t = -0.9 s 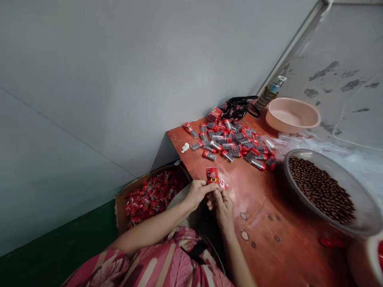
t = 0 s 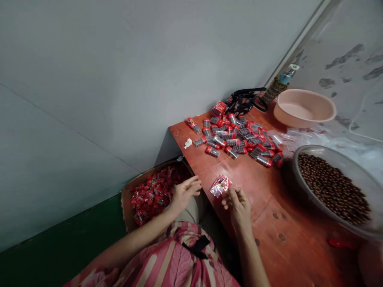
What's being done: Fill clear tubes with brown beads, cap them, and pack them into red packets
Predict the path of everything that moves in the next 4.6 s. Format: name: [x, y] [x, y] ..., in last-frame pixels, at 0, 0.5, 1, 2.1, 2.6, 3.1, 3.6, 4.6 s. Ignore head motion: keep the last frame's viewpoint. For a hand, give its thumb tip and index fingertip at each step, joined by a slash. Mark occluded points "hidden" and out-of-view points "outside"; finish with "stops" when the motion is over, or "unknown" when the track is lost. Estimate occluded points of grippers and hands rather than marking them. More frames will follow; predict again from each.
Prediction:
red printed packet: [220, 186] [223, 186] [226, 184] [215, 172] [220, 174] [223, 175] [218, 177] [192, 173]
red-capped tube of beads: [264, 161] [264, 161] [264, 161] [226, 189] [226, 187] [224, 183] [221, 184] [194, 175]
left hand: [199, 184]/[198, 177] [222, 187]/[227, 184] [227, 186]/[225, 191] [214, 171]/[214, 172] [219, 173]/[219, 174] [225, 179]/[226, 184] [224, 180]/[224, 186] [194, 180]/[199, 182]
right hand: [231, 190]/[230, 192] [236, 191]/[235, 192] [232, 180]/[232, 175] [227, 196]/[231, 190] [225, 193]/[231, 189] [226, 192]/[227, 189] [223, 192]/[227, 189] [216, 190]/[217, 188]

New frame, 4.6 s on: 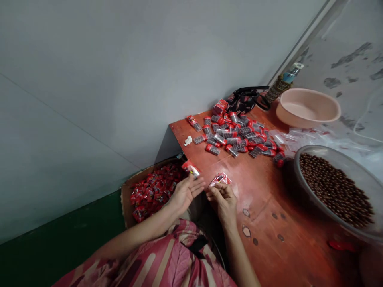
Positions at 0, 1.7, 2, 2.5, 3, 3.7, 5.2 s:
red printed packet: [220, 181] [217, 181] [219, 180] [209, 173] [207, 170] [221, 176] [224, 177]
red-capped tube of beads: [279, 159] [279, 159] [279, 159] [274, 157] [269, 155] [226, 190] [225, 188]
red-capped tube of beads: hidden [257, 150] [249, 153] [239, 159] stops
left hand: [193, 177]/[198, 179] [217, 179]/[214, 187] [220, 177]/[216, 182] [208, 172]/[209, 175] [205, 167]/[205, 172] [220, 174]/[219, 177] [228, 182]/[229, 188]
right hand: [214, 188]/[216, 186] [273, 147]/[273, 145] [254, 157]/[256, 152] [279, 150]/[275, 147] [265, 156]/[273, 157] [225, 194]/[224, 190] [226, 190]/[225, 189]

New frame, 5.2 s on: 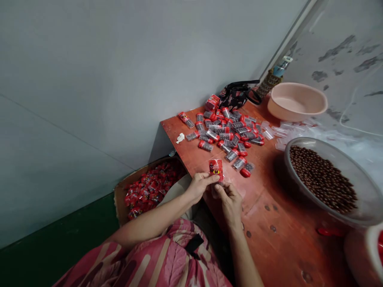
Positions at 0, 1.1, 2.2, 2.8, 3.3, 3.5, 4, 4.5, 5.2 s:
red printed packet: [213, 180] [213, 180] [216, 180] [206, 176] [211, 171] [215, 174] stops
red-capped tube of beads: [247, 170] [247, 170] [247, 170] [248, 169] [217, 189] [217, 187] [217, 185] [217, 182] [215, 181]
left hand: [219, 177]/[221, 183] [193, 180]/[194, 174] [213, 179]/[209, 188] [206, 173]/[205, 178] [209, 168]/[209, 172] [213, 171]/[213, 175] [218, 179]/[219, 181] stops
right hand: [218, 186]/[217, 185] [227, 188]/[226, 189] [221, 177]/[224, 173] [256, 173]/[246, 166] [216, 194]/[215, 190] [216, 192]/[216, 189] [217, 191]/[216, 190] [218, 189]/[215, 190] [215, 190]/[216, 189]

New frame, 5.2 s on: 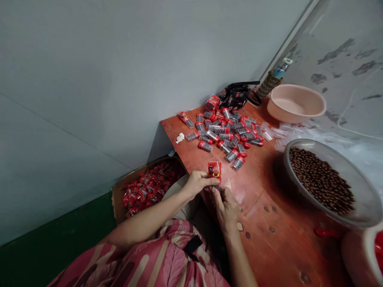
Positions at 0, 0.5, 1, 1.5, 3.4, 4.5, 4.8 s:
red-capped tube of beads: [238, 163] [238, 163] [238, 163] [238, 163] [239, 162] [216, 189] [216, 186]
left hand: [218, 180]/[216, 182] [218, 183]/[216, 186] [219, 187]/[216, 191] [215, 183]/[217, 190] [212, 178]/[208, 185] [214, 171]/[215, 175] [219, 179]/[219, 182]
right hand: [215, 191]/[215, 190] [213, 194]/[213, 194] [214, 192]/[214, 192] [217, 193]/[219, 190] [231, 166]/[232, 167] [217, 194]/[218, 190] [218, 194]/[220, 189]

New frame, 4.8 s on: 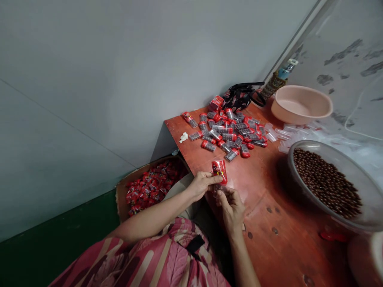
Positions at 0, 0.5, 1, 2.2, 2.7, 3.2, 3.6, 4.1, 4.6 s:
red printed packet: [219, 174] [218, 174] [217, 175] [215, 180] [168, 172] hidden hidden hidden hidden
red-capped tube of beads: [220, 185] [218, 184] [218, 183] [215, 186] [170, 174] hidden hidden hidden hidden
left hand: [223, 178]/[223, 181] [222, 179]/[221, 182] [222, 180]/[222, 184] [222, 187]/[220, 192] [178, 179]/[179, 179] [217, 182]/[219, 176] [217, 182]/[219, 179] [183, 138]/[184, 137] [217, 183]/[220, 175]
right hand: [221, 193]/[223, 188] [220, 192]/[219, 189] [222, 191]/[221, 190] [218, 193]/[221, 192] [211, 184]/[213, 182] [226, 190]/[224, 193] [227, 189]/[225, 191] [222, 190]/[221, 193] [227, 187]/[226, 189]

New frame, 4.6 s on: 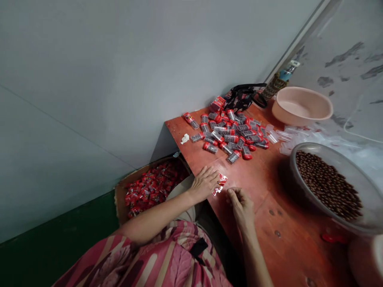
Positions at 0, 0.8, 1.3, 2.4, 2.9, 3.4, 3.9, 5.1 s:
red printed packet: [219, 183] [215, 183] [206, 171] [218, 172] [220, 174] [222, 175] [219, 174] hidden
red-capped tube of beads: [233, 157] [233, 157] [235, 161] [221, 186] [221, 183] [222, 182] [221, 181] hidden
left hand: [220, 186]/[223, 178] [218, 182]/[214, 188] [206, 169]/[206, 173] [219, 175]/[221, 177] [224, 180]/[223, 182] [227, 182]/[225, 184] [223, 176]/[224, 181] [196, 183]/[195, 175]
right hand: [231, 191]/[229, 193] [230, 165]/[229, 166] [233, 163]/[233, 166] [220, 191]/[222, 187] [221, 191]/[221, 187] [222, 190]/[224, 185] [222, 190]/[224, 185] [225, 187]/[224, 187]

